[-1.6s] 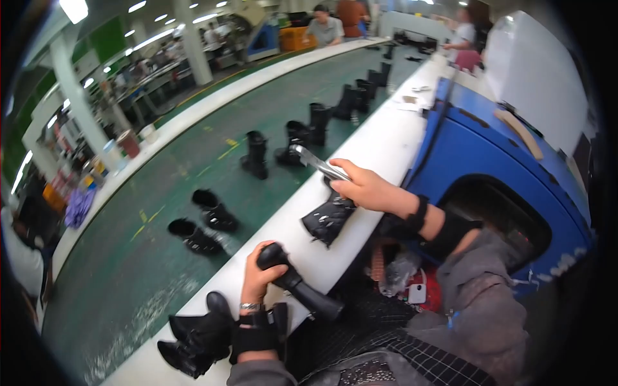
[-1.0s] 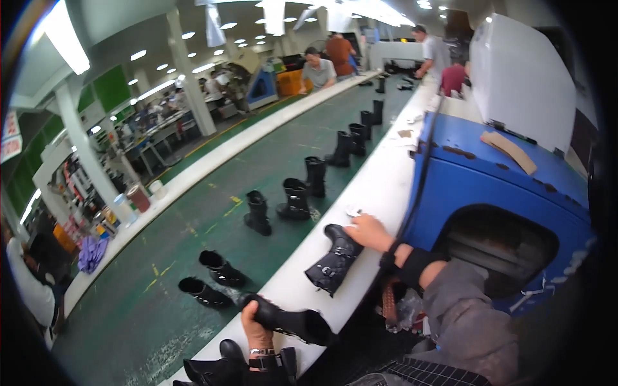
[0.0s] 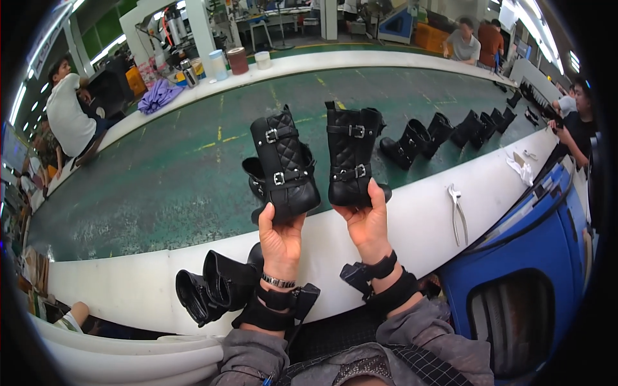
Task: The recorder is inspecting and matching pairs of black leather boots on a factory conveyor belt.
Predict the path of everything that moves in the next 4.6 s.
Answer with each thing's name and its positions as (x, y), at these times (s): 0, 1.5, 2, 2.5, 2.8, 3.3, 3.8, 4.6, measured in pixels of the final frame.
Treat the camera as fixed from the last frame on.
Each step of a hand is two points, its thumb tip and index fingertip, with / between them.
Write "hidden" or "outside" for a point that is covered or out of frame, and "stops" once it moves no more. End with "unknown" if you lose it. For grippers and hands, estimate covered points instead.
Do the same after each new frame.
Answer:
black buckled leather boot: (285, 166) (290, 178) stops
black buckled leather boot: (353, 157) (348, 169) stops
left hand: (269, 203)/(279, 192) (276, 212)/(283, 200) (276, 213)/(283, 202) (277, 215)/(282, 201) (280, 215)/(282, 200) (280, 214)/(284, 199) (281, 213)/(287, 203) (282, 214)/(288, 203)
right hand: (375, 180)/(353, 177) (368, 190)/(349, 190) (368, 190)/(348, 190) (369, 191)/(347, 189) (368, 191)/(350, 186) (367, 190)/(348, 187) (367, 190)/(349, 189) (368, 191)/(351, 192)

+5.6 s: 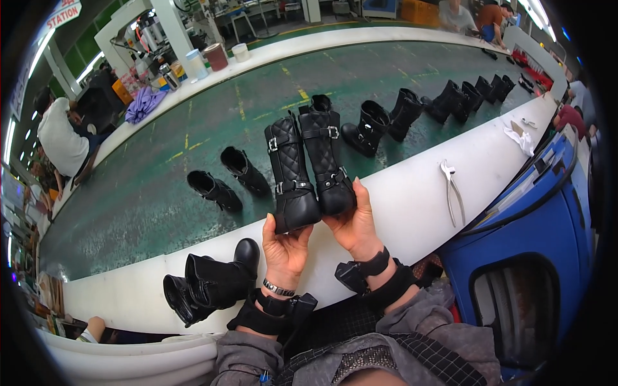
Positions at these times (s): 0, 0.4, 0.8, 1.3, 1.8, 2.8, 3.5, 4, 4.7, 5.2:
black buckled leather boot: (291, 177) (322, 236) (328, 252) (332, 252) (333, 250) (339, 249) (351, 237) (356, 224) (353, 240) (367, 232)
black buckled leather boot: (327, 162) (352, 204) (357, 212) (359, 210) (361, 208) (365, 204) (380, 211) (384, 211) (392, 216) (400, 216)
left hand: (265, 215)/(284, 205) (286, 260)/(317, 252) (298, 279)/(340, 270) (302, 278)/(344, 270) (305, 278)/(345, 267) (312, 277)/(351, 266) (368, 276)/(349, 222) (366, 265)/(363, 210) (361, 262)/(365, 212) (368, 258)/(371, 213)
right hand: (362, 178)/(334, 182) (394, 217)/(363, 215) (392, 230)/(363, 235) (393, 229)/(365, 234) (393, 227)/(367, 234) (398, 225)/(369, 232) (393, 214)/(367, 216) (401, 204)/(381, 195) (367, 272)/(395, 219) (358, 260)/(397, 214)

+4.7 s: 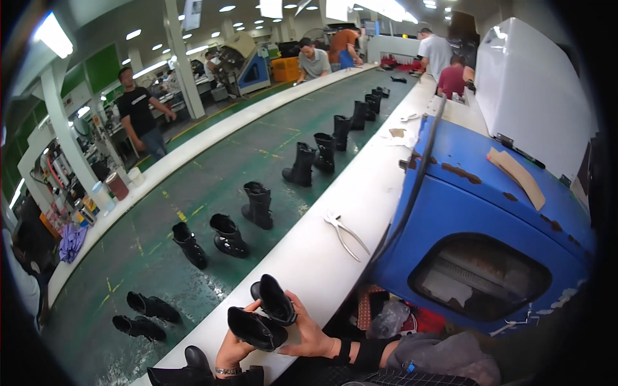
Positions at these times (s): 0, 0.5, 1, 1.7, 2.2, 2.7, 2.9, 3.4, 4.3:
black buckled leather boot: (256, 328) (265, 318) (262, 303) (202, 170) (233, 182) (246, 177) (276, 176) (292, 213) (229, 128)
black buckled leather boot: (274, 299) (284, 295) (272, 282) (244, 241) (228, 215) (225, 208) (256, 200) (252, 219) hidden
left hand: (271, 343)/(258, 302) (276, 337)/(261, 300) (249, 318)/(243, 299) (213, 322)/(210, 319) (215, 322)/(213, 318) (292, 261)/(239, 231) (319, 238)/(270, 206) (288, 300)/(282, 290) (232, 322)/(236, 316)
right hand: (277, 350)/(278, 300) (269, 342)/(278, 296) (262, 304)/(268, 282) (206, 141)/(203, 144) (254, 156)/(243, 165) (283, 182)/(261, 182) (307, 183)/(290, 182) (313, 186)/(299, 188) (238, 111)/(245, 113)

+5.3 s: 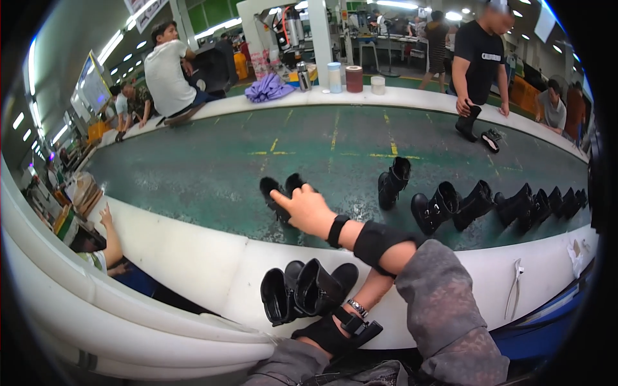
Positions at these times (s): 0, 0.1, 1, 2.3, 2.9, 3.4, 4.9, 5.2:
black buckled leather boot: (273, 196) (273, 196) (424, 293) (381, 287) (388, 306) (389, 303) (332, 285) (332, 285)
black buckled leather boot: (297, 185) (297, 185) (473, 296) (478, 310) (476, 310) (462, 314) (372, 286) (366, 286)
left hand: (401, 264)/(397, 258) (400, 273)/(394, 258) (384, 253)/(382, 250) (402, 313)/(396, 279) (400, 329)/(397, 290) (408, 326)/(399, 293) (322, 314)/(292, 304) (319, 314)/(282, 304)
right hand: (294, 216)/(273, 192) (281, 220)/(263, 202) (431, 322)/(442, 312) (451, 317)/(454, 304) (448, 330)/(458, 303) (427, 336)/(441, 307) (393, 289)/(385, 276) (390, 290)/(380, 278)

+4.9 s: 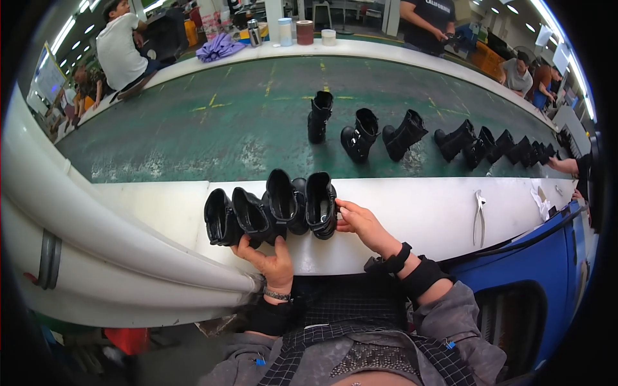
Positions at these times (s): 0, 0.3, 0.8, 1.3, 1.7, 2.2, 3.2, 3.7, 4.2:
black buckled leather boot: (321, 205) (314, 206) (309, 210) (309, 210) (309, 210) (320, 206) (348, 225) (345, 225) (352, 223)
black buckled leather boot: (320, 117) (320, 117) (320, 117) (314, 106) (405, 202) (410, 209) (424, 223) (414, 220) (419, 219)
left hand: (278, 240)/(248, 232) (275, 240)/(238, 232) (302, 272)/(282, 265) (326, 262)/(325, 257) (315, 254)/(302, 237) (335, 229)/(314, 214) (356, 233)/(360, 219) (353, 240)/(357, 217) (361, 239)/(361, 212)
right hand: (343, 209)/(335, 200) (339, 210)/(330, 203) (322, 159)/(328, 134) (312, 113)/(319, 109) (408, 213)/(417, 204) (401, 233)/(418, 205) (417, 230)/(406, 221) (412, 228)/(398, 215) (416, 229)/(404, 214)

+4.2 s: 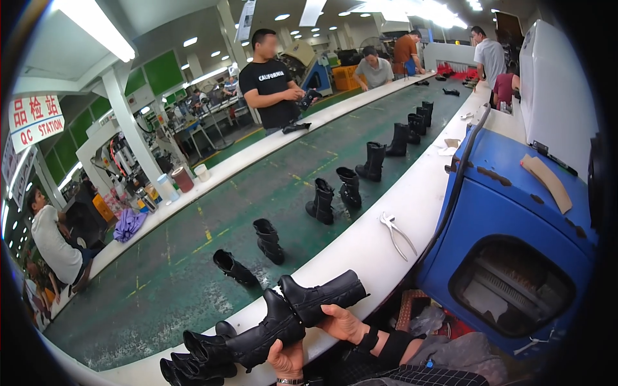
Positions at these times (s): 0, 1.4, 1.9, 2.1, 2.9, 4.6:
black buckled leather boot: (267, 334) (269, 333) (270, 334) (270, 332) (272, 332) (287, 333)
black buckled leather boot: (321, 296) (324, 295) (323, 295) (326, 295) (327, 294) (315, 316)
left hand: (279, 342)/(272, 321) (291, 342)/(276, 321) (291, 343)/(278, 320) (290, 341)/(278, 319) (291, 340)/(284, 319) (316, 336)/(276, 325)
right hand: (322, 306)/(307, 301) (327, 304)/(312, 300) (329, 306)/(310, 298) (330, 306)/(312, 298) (333, 305)/(314, 298) (318, 331)/(313, 305)

